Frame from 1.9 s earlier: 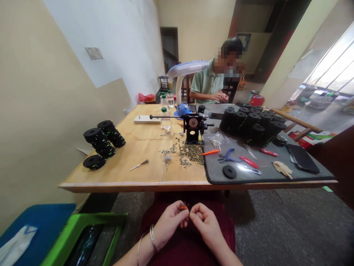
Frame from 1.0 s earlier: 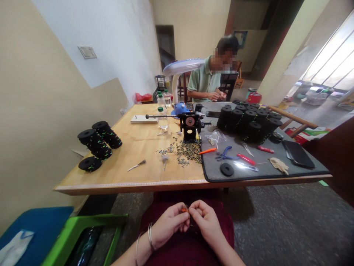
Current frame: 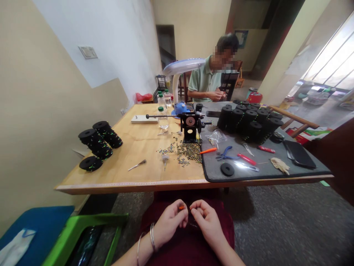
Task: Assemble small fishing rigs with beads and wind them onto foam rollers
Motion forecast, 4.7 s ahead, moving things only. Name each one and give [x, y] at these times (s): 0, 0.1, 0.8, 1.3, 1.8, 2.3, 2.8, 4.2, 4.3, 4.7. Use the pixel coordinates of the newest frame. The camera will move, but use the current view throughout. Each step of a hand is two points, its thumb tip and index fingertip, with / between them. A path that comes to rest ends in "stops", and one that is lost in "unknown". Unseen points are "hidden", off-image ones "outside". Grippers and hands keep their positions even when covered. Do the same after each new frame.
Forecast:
right hand: [191, 208]/[191, 210] [191, 208]/[191, 211] [190, 208]/[192, 213] [189, 209]/[192, 215] [189, 210]/[192, 215] [188, 210]/[191, 215] [192, 208]/[191, 209] [190, 214]/[191, 219] [191, 214]/[192, 218] [193, 207]/[193, 210]

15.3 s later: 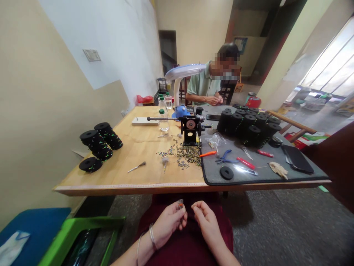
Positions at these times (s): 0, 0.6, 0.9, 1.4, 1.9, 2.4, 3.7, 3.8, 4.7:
left hand: [189, 208]/[184, 212] [185, 206]/[181, 210] [185, 207]/[181, 210] [185, 206]/[181, 210] [187, 208]/[183, 212] [191, 211]/[188, 214] [191, 211]/[187, 214] [191, 212]/[188, 215] [189, 217]/[187, 215]
right hand: [193, 207]/[193, 210] [191, 209]/[193, 215] [190, 209]/[192, 215] [188, 213]/[191, 219] [188, 211]/[191, 218] [190, 208]/[191, 211] [195, 202]/[196, 208] stops

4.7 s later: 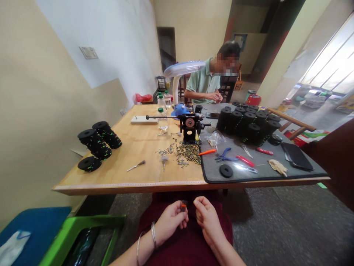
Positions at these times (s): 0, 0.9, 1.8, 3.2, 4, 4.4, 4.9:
wire bundle with orange beads: [183, 206] [176, 202] [173, 201] [170, 201] [168, 203] [156, 184] [146, 168]
left hand: [189, 215]/[187, 213] [186, 204]/[185, 205] [182, 200]/[181, 201] [183, 202]/[181, 205] [181, 202]/[181, 207] [167, 189]/[169, 190] [142, 151]/[142, 147]
right hand: [195, 199]/[196, 205] [187, 206]/[188, 210] [191, 216]/[190, 217] [191, 204]/[190, 208] [182, 201]/[180, 198] [181, 207]/[187, 212] unknown

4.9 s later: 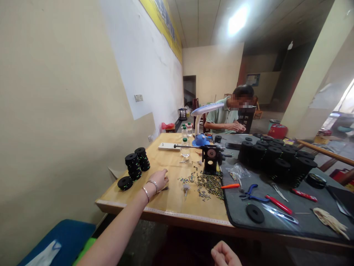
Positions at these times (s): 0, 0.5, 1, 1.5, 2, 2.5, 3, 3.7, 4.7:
wire bundle with orange beads: [170, 195] [163, 180] stops
wire bundle with white stem: [164, 192] [168, 193] [202, 264] outside outside [202, 258] [201, 261] [201, 261] [201, 265]
left hand: [167, 177]/[167, 173] [167, 195]/[168, 198] [206, 256]/[199, 255] [208, 262]/[201, 261] [208, 263]/[203, 264] [211, 254]/[206, 257] [208, 249]/[203, 253] [210, 251]/[205, 256] [210, 264]/[208, 263]

